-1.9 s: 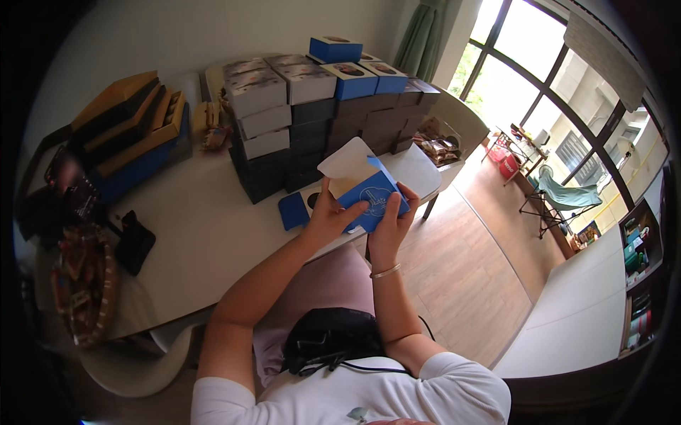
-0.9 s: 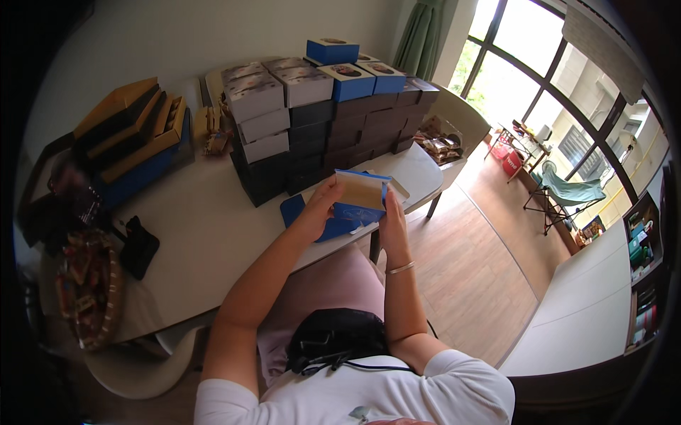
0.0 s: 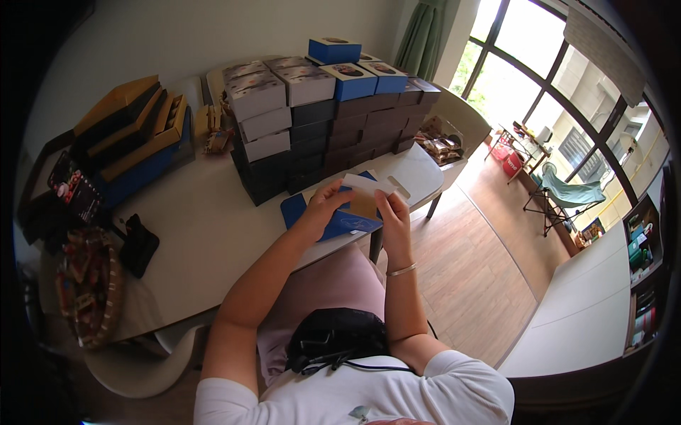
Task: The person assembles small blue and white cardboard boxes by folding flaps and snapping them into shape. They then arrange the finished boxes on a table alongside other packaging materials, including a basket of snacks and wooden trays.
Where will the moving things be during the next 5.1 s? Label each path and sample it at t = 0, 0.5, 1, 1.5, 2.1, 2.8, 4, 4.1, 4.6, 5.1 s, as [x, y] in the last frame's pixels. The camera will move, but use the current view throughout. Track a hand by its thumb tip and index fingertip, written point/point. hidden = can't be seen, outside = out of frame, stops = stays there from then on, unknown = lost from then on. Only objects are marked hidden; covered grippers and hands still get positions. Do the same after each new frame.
small blue cardboard box: [361, 207] [366, 201] [365, 201] [363, 203] [358, 199] [358, 199] [354, 196] [355, 196] [347, 191] [375, 87]
left hand: [353, 192]/[357, 187] [372, 229]/[360, 173] [368, 225]/[356, 175] [371, 229]/[358, 180] [372, 223]/[351, 168] [365, 220]/[355, 168] [366, 212]/[356, 172] [366, 211]/[354, 173] [365, 207]/[341, 168] [381, 113]/[348, 55]
right hand: [380, 190]/[372, 197] [391, 189]/[385, 182] [387, 191]/[382, 187] [379, 195]/[376, 181] [364, 201]/[368, 181] [376, 191]/[373, 180] [362, 196]/[366, 181] [363, 196]/[364, 182] [344, 208]/[362, 175] [401, 104]/[410, 80]

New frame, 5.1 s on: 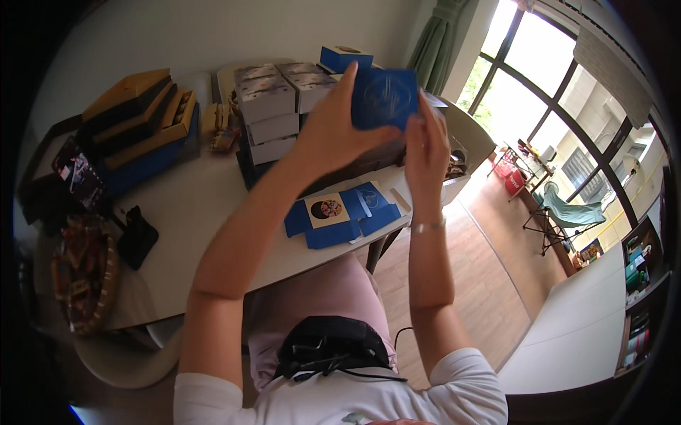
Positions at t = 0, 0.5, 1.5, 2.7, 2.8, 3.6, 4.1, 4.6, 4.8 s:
small blue cardboard box: [383, 99] [365, 71] stops
small blue cardboard box: [336, 212] [336, 212] [336, 188] [358, 207] [357, 209] [364, 218] [365, 213] [365, 207] [365, 206]
left hand: [387, 126]/[359, 65] [359, 73]/[344, 61] [346, 205]/[333, 167] [342, 197]/[333, 167] [342, 199]/[333, 169] [359, 211]/[355, 190] [358, 207]/[351, 183] [365, 240]/[349, 175] [364, 237]/[351, 177]
right hand: [408, 118]/[419, 95] [386, 52]/[386, 59] [392, 199]/[381, 188] [375, 198]/[377, 179] [376, 199]/[376, 182] [386, 199]/[381, 192] [387, 197]/[386, 188] [376, 199]/[396, 180] [387, 198]/[390, 188]

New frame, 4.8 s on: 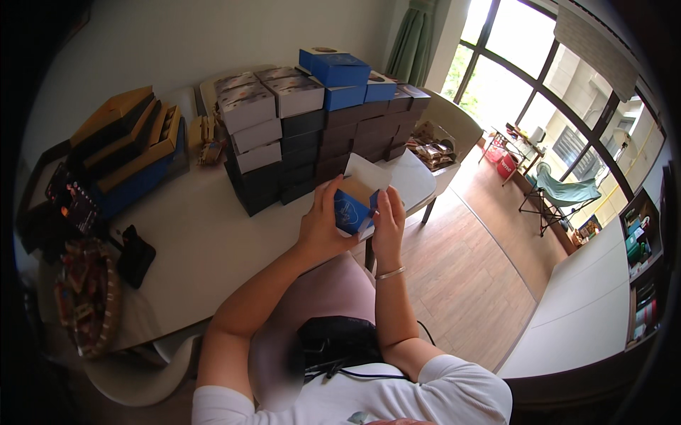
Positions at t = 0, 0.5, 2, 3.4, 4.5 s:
left hand: [358, 235]/[339, 176] [357, 235]/[348, 189] [359, 229]/[338, 174] [356, 236]/[359, 190] [356, 235]/[358, 194]
right hand: [377, 194]/[379, 184] [379, 195]/[376, 189] [364, 200]/[356, 187] [367, 196]/[366, 184] [360, 198]/[354, 185]

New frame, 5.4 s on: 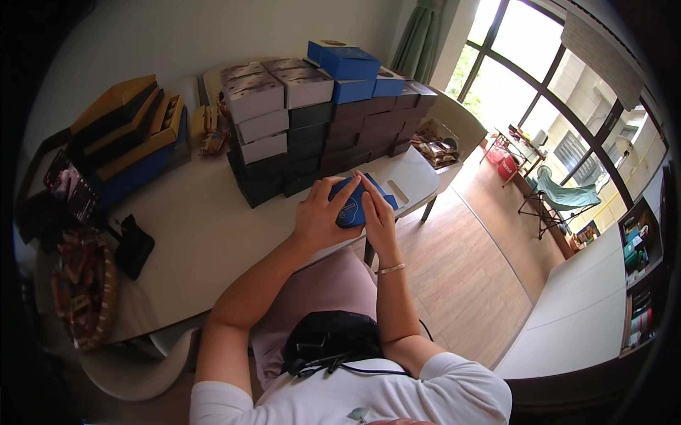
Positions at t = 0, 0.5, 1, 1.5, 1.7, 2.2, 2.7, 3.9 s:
small blue cardboard box: [349, 203] [352, 205] [347, 201] [365, 200] [359, 200] [364, 194] [370, 197] [367, 214]
left hand: [357, 223]/[359, 178] [361, 225]/[360, 179] [351, 217]/[353, 185] [363, 210]/[345, 176] [358, 205]/[346, 194] [352, 202]/[336, 175] [359, 211]/[349, 170] [357, 209]/[357, 188]
right hand: [364, 193]/[359, 175] [350, 204]/[359, 176] [340, 210]/[355, 177] [373, 196]/[388, 173] [366, 201]/[380, 177] [376, 206]/[383, 186] [399, 190]/[384, 179] [386, 193]/[382, 190]

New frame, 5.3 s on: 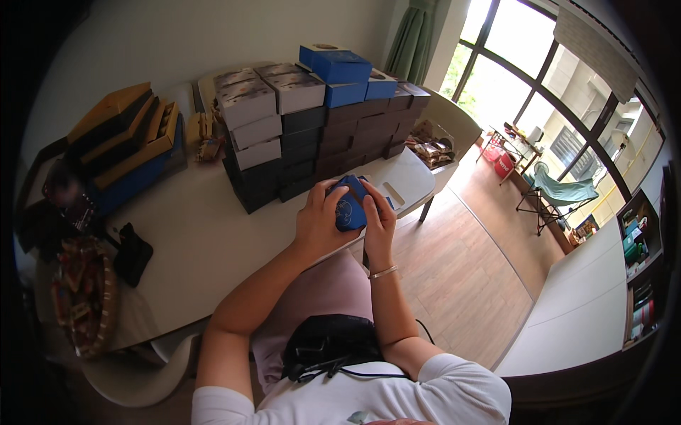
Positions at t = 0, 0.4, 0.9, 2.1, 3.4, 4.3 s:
small blue cardboard box: [349, 205] [354, 206] [348, 204] [339, 201] [392, 162] [383, 62]
left hand: [358, 227]/[345, 185] [358, 226]/[347, 183] [357, 224]/[343, 180] [353, 221]/[334, 182] [386, 165]/[364, 131] [347, 81]/[338, 54]
right hand: [368, 196]/[364, 182] [376, 195]/[368, 183] [360, 199]/[359, 185] [348, 204]/[350, 197] [366, 191]/[418, 151] [372, 71]/[396, 56]

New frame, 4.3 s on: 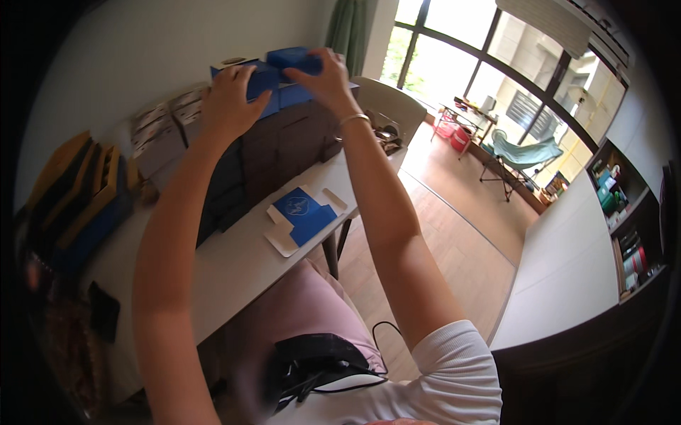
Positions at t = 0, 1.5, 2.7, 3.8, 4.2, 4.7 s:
small blue cardboard box: [304, 214] [270, 231] [271, 239] [271, 240] [245, 220] [266, 241]
left hand: [263, 92]/[250, 65] [273, 215]/[261, 203] [258, 211]/[262, 199] [267, 221]/[264, 206] [237, 214]/[238, 200] [264, 230]/[253, 201]
right hand: [288, 75]/[315, 53] [301, 208]/[300, 198] [293, 224]/[286, 215] [292, 229]/[286, 221] [261, 209]/[264, 176] [288, 219]/[290, 203]

